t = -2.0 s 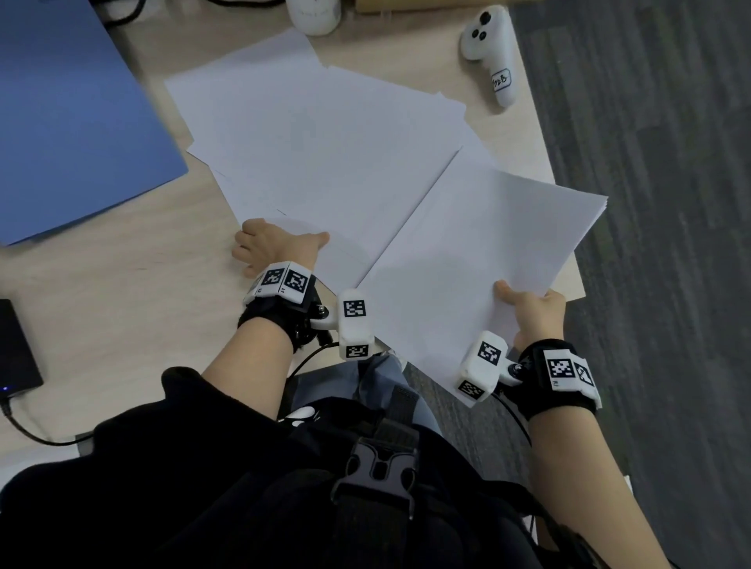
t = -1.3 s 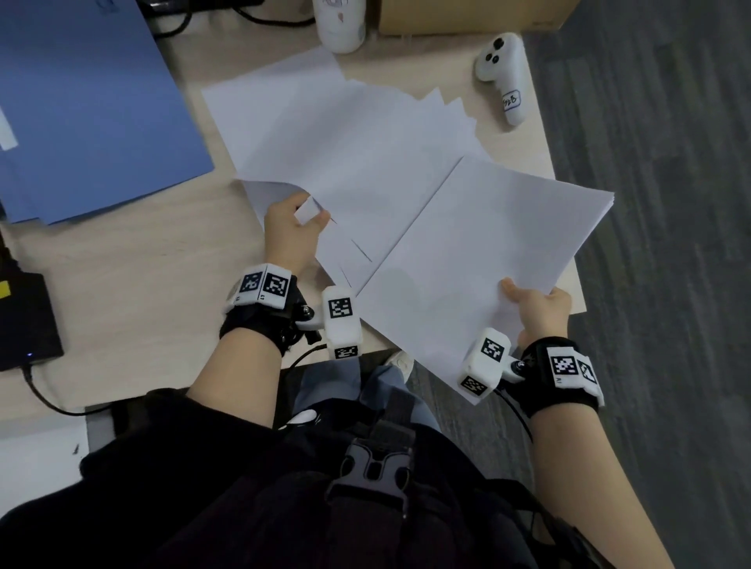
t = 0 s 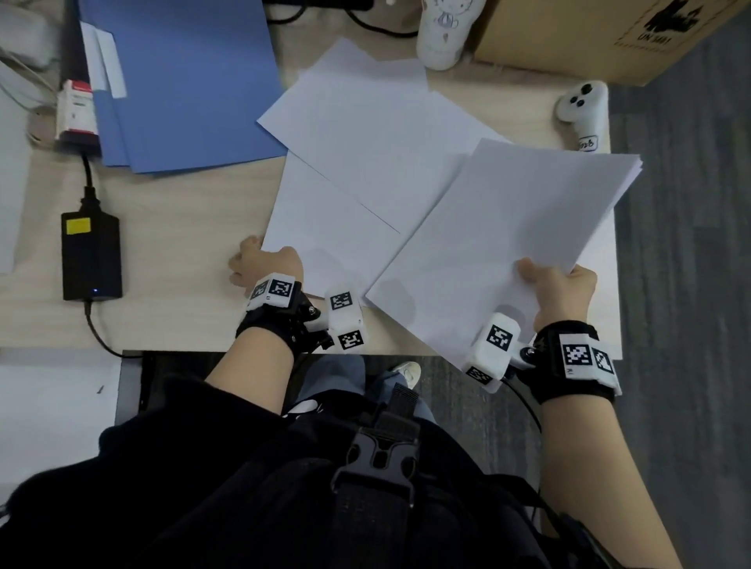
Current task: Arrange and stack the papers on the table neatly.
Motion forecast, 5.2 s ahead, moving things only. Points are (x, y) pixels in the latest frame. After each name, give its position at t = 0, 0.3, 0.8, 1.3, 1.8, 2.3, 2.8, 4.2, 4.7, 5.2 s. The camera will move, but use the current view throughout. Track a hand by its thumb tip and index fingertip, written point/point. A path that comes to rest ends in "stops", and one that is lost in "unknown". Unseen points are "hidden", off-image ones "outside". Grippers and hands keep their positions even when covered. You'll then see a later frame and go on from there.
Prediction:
stack of white paper: (502, 249) (498, 242) (476, 233) (473, 232) (495, 210) (435, 211) (393, 202) (388, 148) (348, 153) (336, 181)
bunch of loose white sheets: (370, 143) (363, 136) (366, 123) (354, 114) (353, 181) (330, 180) (324, 139) hidden hidden hidden
left hand: (276, 258)/(259, 241) (309, 196)/(286, 180) (325, 151)/(297, 153) (320, 136)/(305, 130) (294, 197)/(289, 168) (292, 185)/(295, 163) (296, 187)/(280, 177) (290, 197)/(276, 167) (253, 211)/(233, 175) (247, 222)/(237, 195)
right hand: (515, 268)/(531, 269) (515, 264)/(520, 265) (510, 258)/(510, 262) (510, 257)/(508, 262) (520, 248)/(526, 270) (457, 232)/(470, 235) (413, 219)/(419, 216) (418, 208)/(431, 184) (392, 206)/(411, 178) (380, 230)/(401, 190)

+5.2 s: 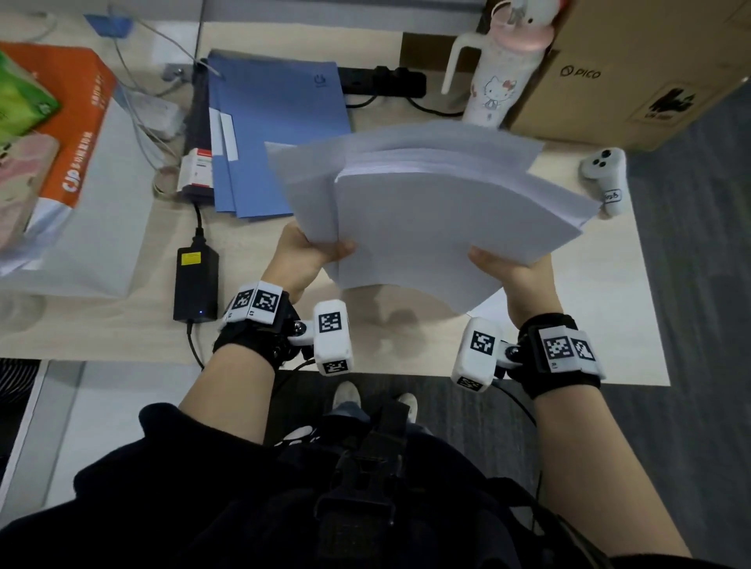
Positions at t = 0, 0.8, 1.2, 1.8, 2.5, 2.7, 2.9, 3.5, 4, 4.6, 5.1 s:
stack of white paper: (432, 217) (433, 234) (435, 246) (431, 266) (435, 256) (435, 256) (436, 256) (437, 254) (434, 244) (434, 243) (444, 235)
left hand: (352, 250)/(350, 228) (378, 251)/(373, 233) (367, 188)/(369, 190) (352, 191)/(365, 210) (394, 247)/(378, 203) (397, 232)/(383, 207) (361, 164)/(383, 206) (400, 255)/(385, 223) (393, 240)/(387, 222) (365, 141)/(395, 175) (398, 211)/(391, 202)
right hand: (469, 253)/(483, 224) (461, 260)/(476, 232) (490, 231)/(498, 214) (535, 208)/(530, 250) (531, 195)/(541, 224) (528, 201)/(535, 208) (521, 188)/(531, 208) (520, 197)/(533, 227) (474, 230)/(489, 213) (465, 258)/(482, 222) (475, 246)/(484, 236)

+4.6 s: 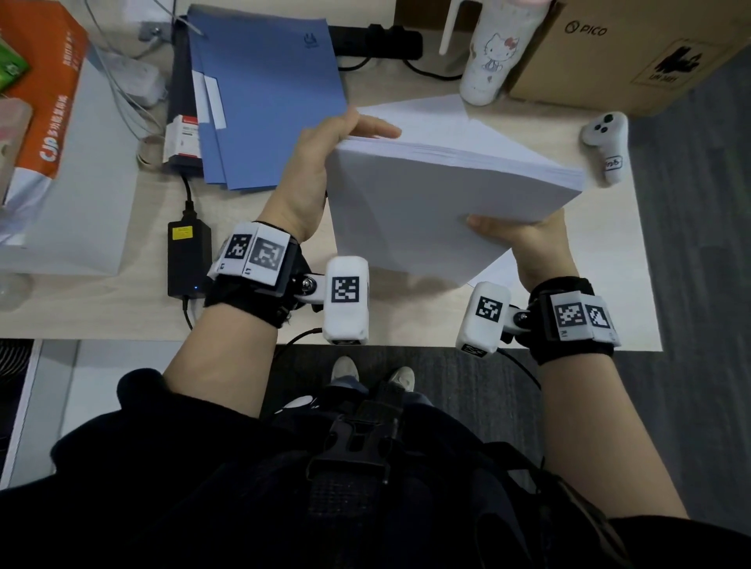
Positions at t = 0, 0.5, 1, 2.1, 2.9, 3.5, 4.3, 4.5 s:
stack of white paper: (437, 209) (446, 202) (508, 251) (533, 237) (518, 241) (528, 248) (519, 285) (505, 279)
loose white paper sheet: (417, 120) (417, 120) (417, 120) (417, 120) (417, 120) (457, 111) (492, 166) (483, 166)
loose white paper sheet: hidden hidden (509, 142) (479, 157) (429, 162) (444, 145) (477, 193) (469, 190)
left hand: (365, 98)/(397, 136) (398, 178)/(390, 167) (474, 185)/(461, 179) (456, 199)/(449, 197) (407, 196)/(365, 180) (404, 175)/(400, 166) (462, 237)/(444, 232) (457, 242)/(443, 234)
right hand: (467, 224)/(485, 187) (477, 214)/(487, 202) (523, 279)/(527, 273) (548, 258)/(551, 257) (537, 254)/(542, 253) (546, 265)/(550, 262) (540, 303)/(543, 302) (524, 293)/(527, 293)

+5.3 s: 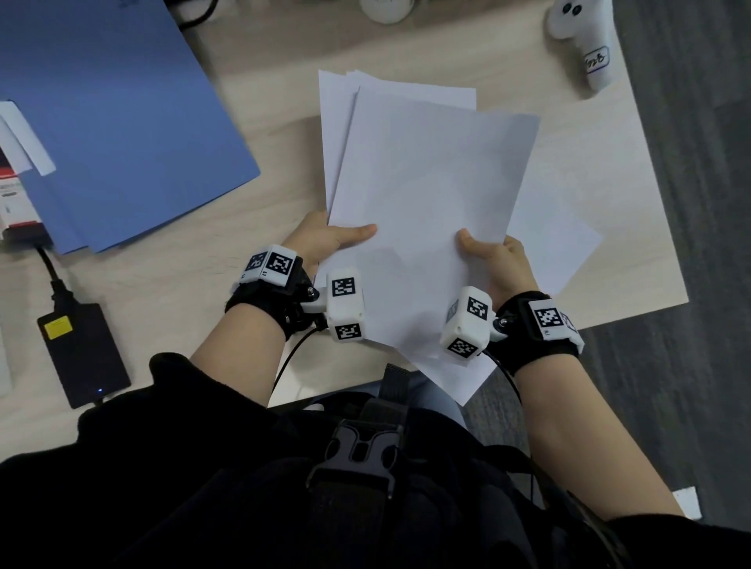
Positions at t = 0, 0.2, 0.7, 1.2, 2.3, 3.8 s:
stack of white paper: (422, 223) (408, 213) (399, 191) (394, 135) (312, 202) (305, 203)
single white paper sheet: (542, 246) (542, 246) (516, 243) (420, 335) (434, 203) (427, 186)
left hand: (382, 229)/(369, 222) (369, 224)/(357, 223) (346, 216)/(346, 206) (327, 176)/(329, 156) (285, 211)/(282, 207) (261, 207)/(258, 203)
right hand: (455, 237)/(455, 234) (459, 220)/(454, 223) (496, 248)/(539, 254) (459, 241)/(487, 236) (447, 241)/(476, 220) (444, 217)/(440, 219)

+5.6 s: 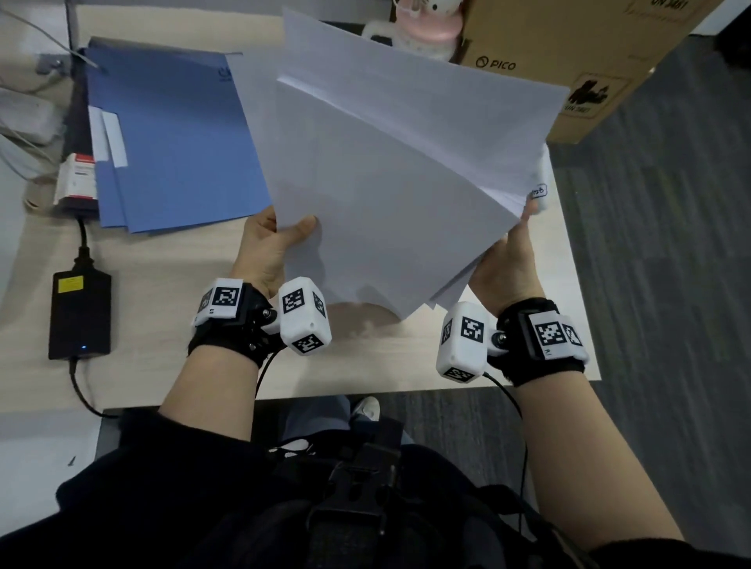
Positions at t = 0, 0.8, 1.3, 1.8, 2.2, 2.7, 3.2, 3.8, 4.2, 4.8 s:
stack of white paper: (393, 188) (353, 200) (336, 219) (326, 227) (315, 232) (305, 250) (297, 247) (303, 241) (309, 240) (325, 230)
left hand: (315, 222)/(316, 212) (290, 201)/(251, 166) (277, 218)/(243, 184) (254, 223)/(229, 193) (253, 211)/(218, 171) (177, 164)/(218, 178) (153, 125)/(201, 129) (254, 219)/(215, 202) (258, 237)/(251, 208) (271, 256)/(261, 233)
right hand: (512, 170)/(462, 213) (393, 248)/(397, 221) (379, 246)/(387, 221) (367, 248)/(381, 212) (359, 224)/(374, 195) (398, 178)/(387, 189) (403, 178)/(392, 170) (394, 174)/(394, 202) (373, 176)/(384, 201) (348, 263)/(364, 238)

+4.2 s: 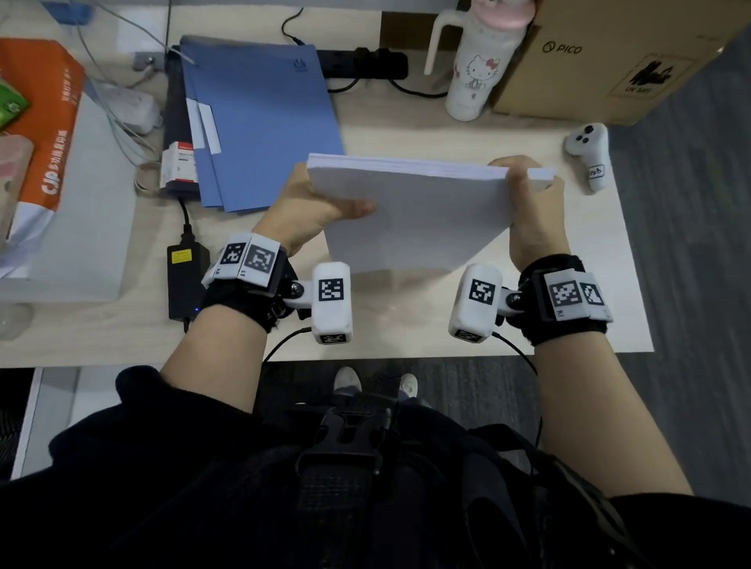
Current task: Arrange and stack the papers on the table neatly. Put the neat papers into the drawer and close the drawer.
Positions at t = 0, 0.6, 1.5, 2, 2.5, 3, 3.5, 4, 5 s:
stack of white paper: (420, 211) (415, 204) (334, 329) (199, 429) (99, 496) (68, 514) (92, 455) (117, 438) (127, 436)
left hand: (369, 210)/(373, 184) (367, 229)/(365, 208) (306, 347)/(274, 319) (136, 409)/(157, 411) (51, 474)/(82, 451) (30, 487)/(42, 484) (54, 420)/(69, 399) (80, 418)/(84, 398) (90, 439)/(93, 418)
right hand: (491, 154)/(486, 177) (434, 235)/(450, 212) (365, 338)/(364, 315) (254, 412)/(255, 389) (162, 470)/(176, 449) (138, 485)/(149, 472) (166, 447)/(175, 449) (174, 448)/(185, 448) (171, 440)/(176, 447)

